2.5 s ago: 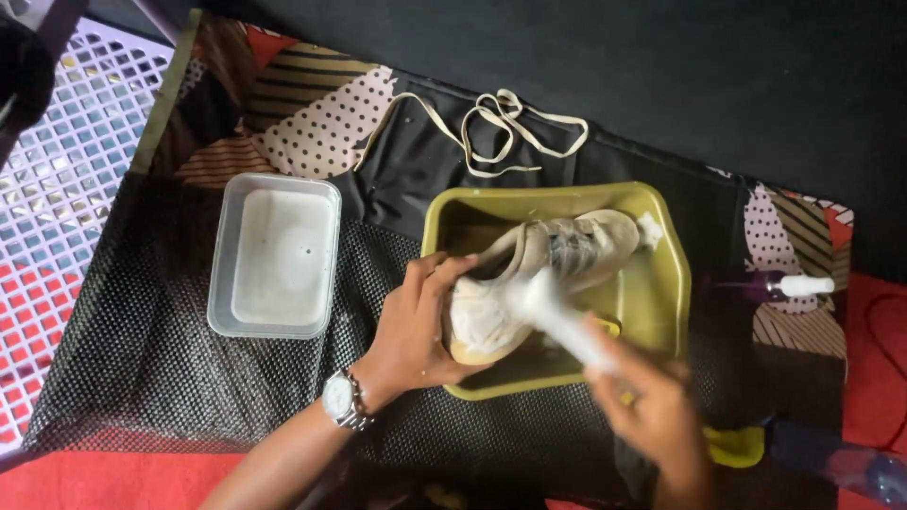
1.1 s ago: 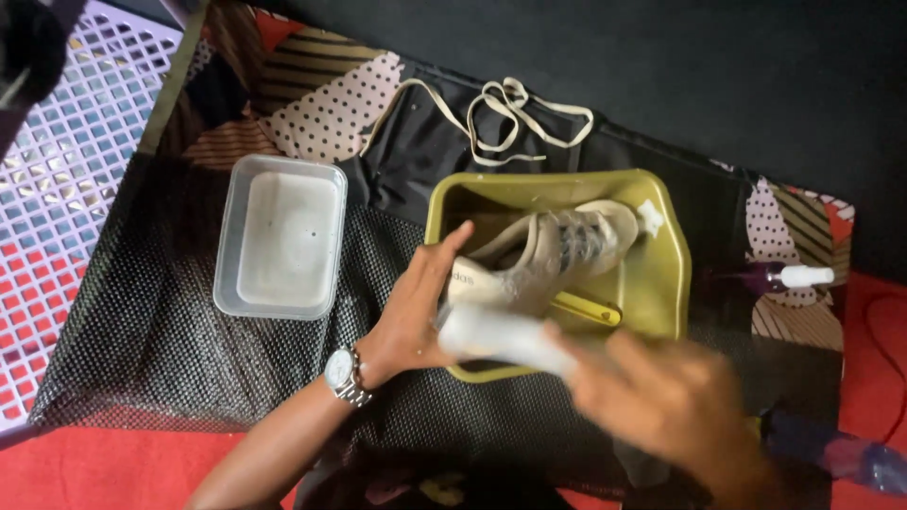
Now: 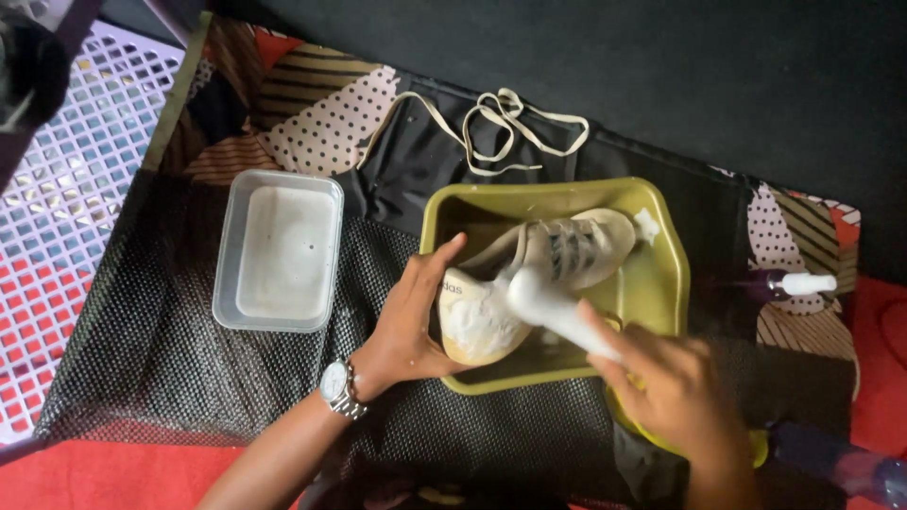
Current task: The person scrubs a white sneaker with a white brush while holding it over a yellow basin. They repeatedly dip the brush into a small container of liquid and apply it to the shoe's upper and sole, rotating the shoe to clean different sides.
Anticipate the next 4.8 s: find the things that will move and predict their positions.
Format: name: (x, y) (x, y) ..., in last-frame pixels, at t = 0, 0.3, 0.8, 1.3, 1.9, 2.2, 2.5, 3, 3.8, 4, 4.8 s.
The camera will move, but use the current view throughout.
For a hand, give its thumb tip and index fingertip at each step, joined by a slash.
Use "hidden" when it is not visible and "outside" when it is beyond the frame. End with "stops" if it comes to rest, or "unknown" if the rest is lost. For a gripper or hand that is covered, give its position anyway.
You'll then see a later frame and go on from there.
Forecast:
white scrubbing brush: (563, 316) (588, 307) (612, 290) (643, 292) (668, 276) (652, 306) (648, 298) (679, 276) (599, 326) (589, 326) (543, 345)
left hand: (481, 355)/(459, 239) (484, 353)/(469, 249) (483, 358)/(477, 261) (483, 359)/(477, 261) (480, 363)/(479, 277) (482, 361)/(469, 272) (485, 360)/(468, 270) (487, 359)/(463, 275) (489, 365)/(462, 251) (488, 364)/(461, 257) (490, 363)/(471, 253)
right hand: (598, 348)/(590, 307) (633, 347)/(612, 296) (653, 328)/(629, 278) (676, 331)/(661, 283) (690, 326)/(689, 274) (678, 360)/(668, 301) (672, 345)/(668, 292) (693, 323)/(703, 279) (629, 361)/(632, 314) (613, 366)/(620, 320) (577, 375)/(572, 333)

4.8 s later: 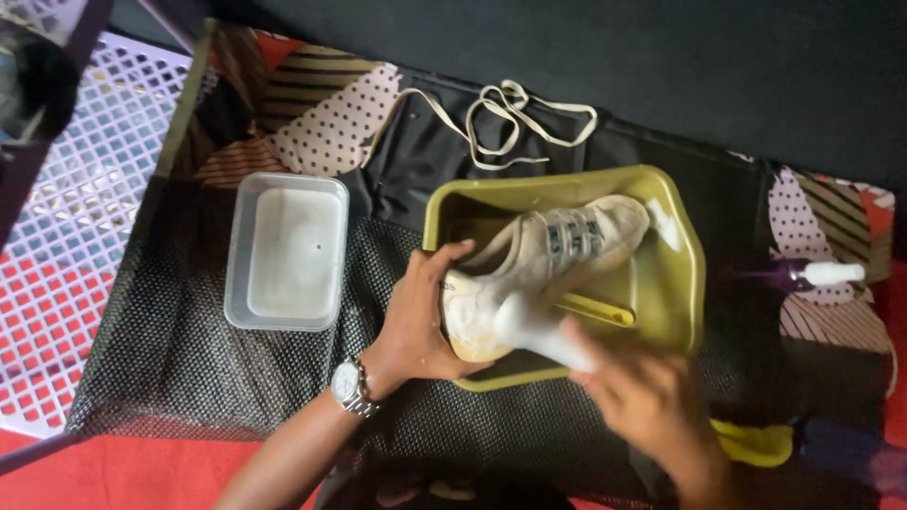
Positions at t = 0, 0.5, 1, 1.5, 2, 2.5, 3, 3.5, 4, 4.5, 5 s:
white scrubbing brush: (546, 334) (538, 335) (551, 307) (548, 308) (538, 317) (532, 317) (513, 351) (527, 337) (576, 312) (616, 281) (599, 304)
left hand: (492, 354)/(468, 244) (492, 352)/(463, 244) (490, 345)/(442, 224) (495, 348)/(439, 223) (496, 344)/(439, 224) (494, 345)/(439, 227) (482, 355)/(443, 227) (496, 346)/(447, 227) (497, 355)/(452, 233) (497, 353)/(476, 255) (500, 352)/(465, 248)
right hand: (581, 364)/(574, 322) (585, 359)/(575, 313) (592, 342)/(588, 287) (583, 343)/(578, 290) (575, 343)/(574, 298) (570, 342)/(565, 297) (566, 362)/(540, 322) (586, 351)/(565, 304) (609, 342)/(589, 302) (634, 323)/(630, 279) (621, 342)/(610, 305)

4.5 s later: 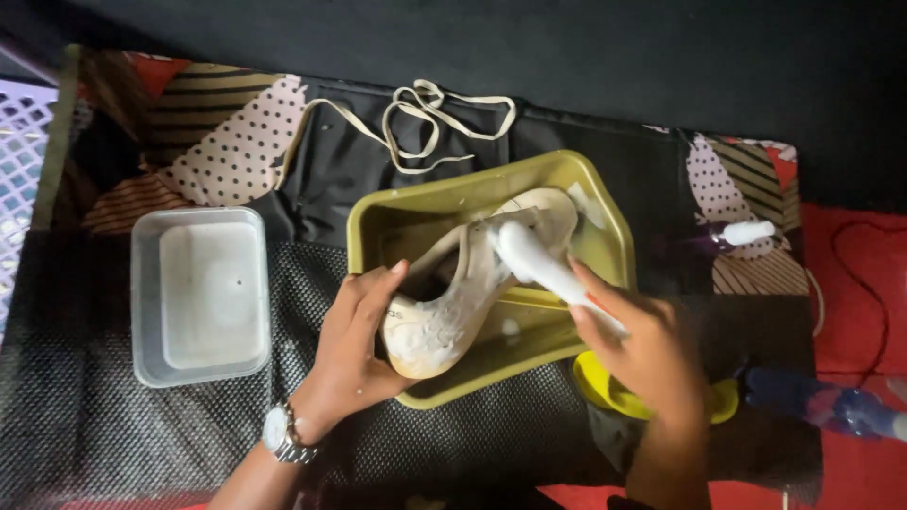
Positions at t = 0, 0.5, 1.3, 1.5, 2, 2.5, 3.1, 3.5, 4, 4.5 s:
white scrubbing brush: (550, 273) (536, 299) (542, 272) (519, 303) (505, 322) (538, 255) (530, 239) (498, 289) (480, 318) (448, 355)
left hand: (441, 363)/(401, 266) (442, 361)/(388, 261) (430, 359)/(390, 259) (426, 362)/(388, 259) (426, 358)/(380, 257) (448, 354)/(363, 256) (443, 355)/(356, 255) (438, 354)/(363, 255) (442, 346)/(354, 248) (426, 348)/(375, 254)
right hand: (572, 314)/(562, 270) (561, 334)/(547, 299) (574, 316)/(570, 278) (557, 338)/(548, 304) (541, 346)/(531, 307) (558, 287)/(552, 256) (565, 292)/(551, 258) (528, 311)/(531, 302) (521, 331)/(520, 329) (511, 341)/(494, 355)

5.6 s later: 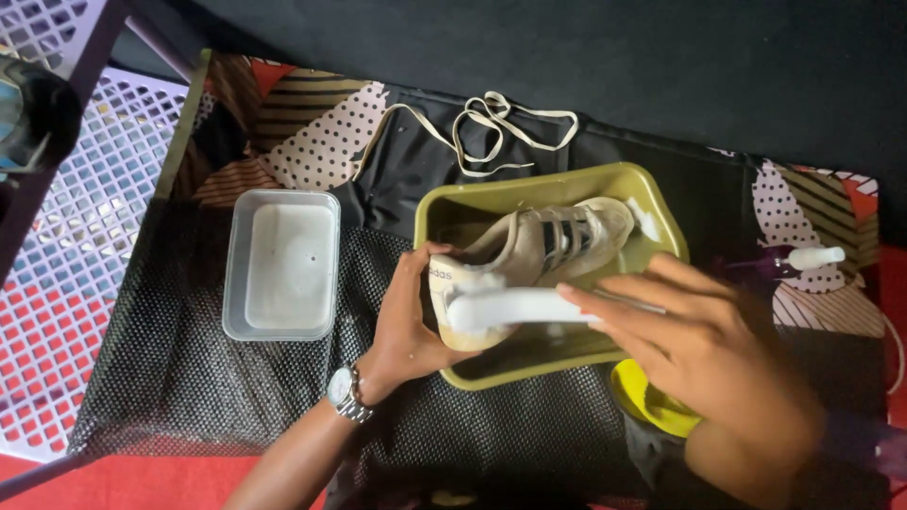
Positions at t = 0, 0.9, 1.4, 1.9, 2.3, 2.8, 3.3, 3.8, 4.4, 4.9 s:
white scrubbing brush: (527, 306) (550, 294) (560, 293) (577, 251) (574, 276) (578, 281) (600, 215) (594, 253) (602, 241) (583, 268)
right hand: (602, 324)/(566, 290) (608, 315)/(573, 269) (619, 303)/(579, 263) (621, 281)/(585, 222) (623, 290)/(576, 248) (607, 283)/(585, 261) (636, 228)/(633, 202) (636, 259)/(632, 262) (650, 253)/(650, 267) (635, 280)/(630, 288)

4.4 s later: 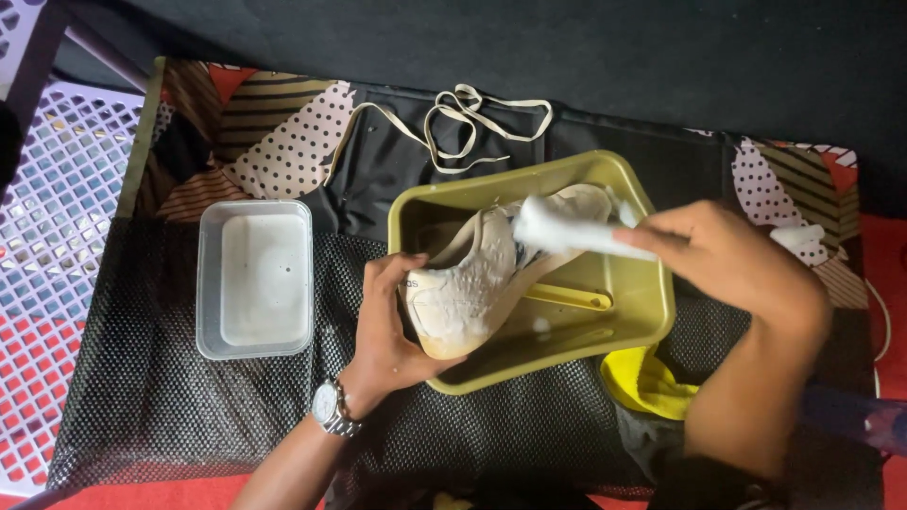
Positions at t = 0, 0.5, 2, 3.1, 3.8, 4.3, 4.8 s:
white sneaker with dark stripes: (502, 264) (501, 266) (508, 223) (499, 225) stops
white scrubbing brush: (582, 234) (565, 263) (705, 167) (638, 208) (578, 262) (561, 285) (543, 306)
left hand: (468, 346)/(418, 253) (468, 351)/(420, 260) (448, 343)/(428, 334) (452, 320)/(404, 311) (468, 332)/(420, 308) (468, 337)/(421, 320) (470, 336)/(420, 320)
right hand: (630, 244)/(633, 258) (617, 272)/(613, 280) (710, 220)/(737, 189) (663, 249)/(663, 208) (606, 301)/(607, 256) (582, 318)/(582, 280) (588, 331)/(577, 287)

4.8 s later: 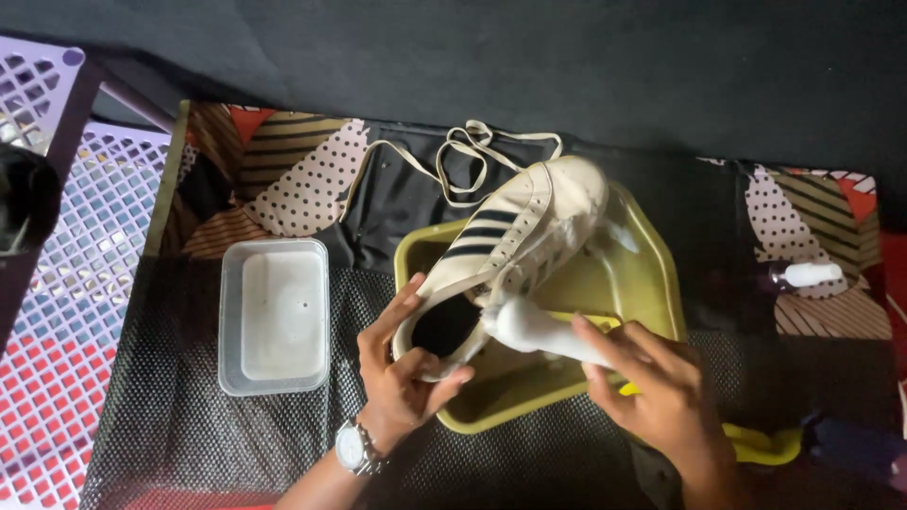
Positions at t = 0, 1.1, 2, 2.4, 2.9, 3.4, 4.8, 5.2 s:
white scrubbing brush: (548, 336) (587, 263) (585, 287) (602, 266) (620, 250) (640, 234) (590, 270) (551, 300)
left hand: (475, 368)/(425, 353) (484, 366)/(445, 349) (478, 367)/(431, 348) (484, 370)/(440, 348) (480, 370)/(441, 352) (475, 362)/(431, 344) (445, 353)/(389, 322) (402, 349)/(371, 322)
right hand: (595, 360)/(581, 318) (629, 294)/(618, 253) (606, 320)/(608, 280) (627, 302)/(631, 256) (635, 293)/(639, 255) (654, 281)/(658, 240) (625, 313)/(624, 275) (598, 337)/(591, 302)

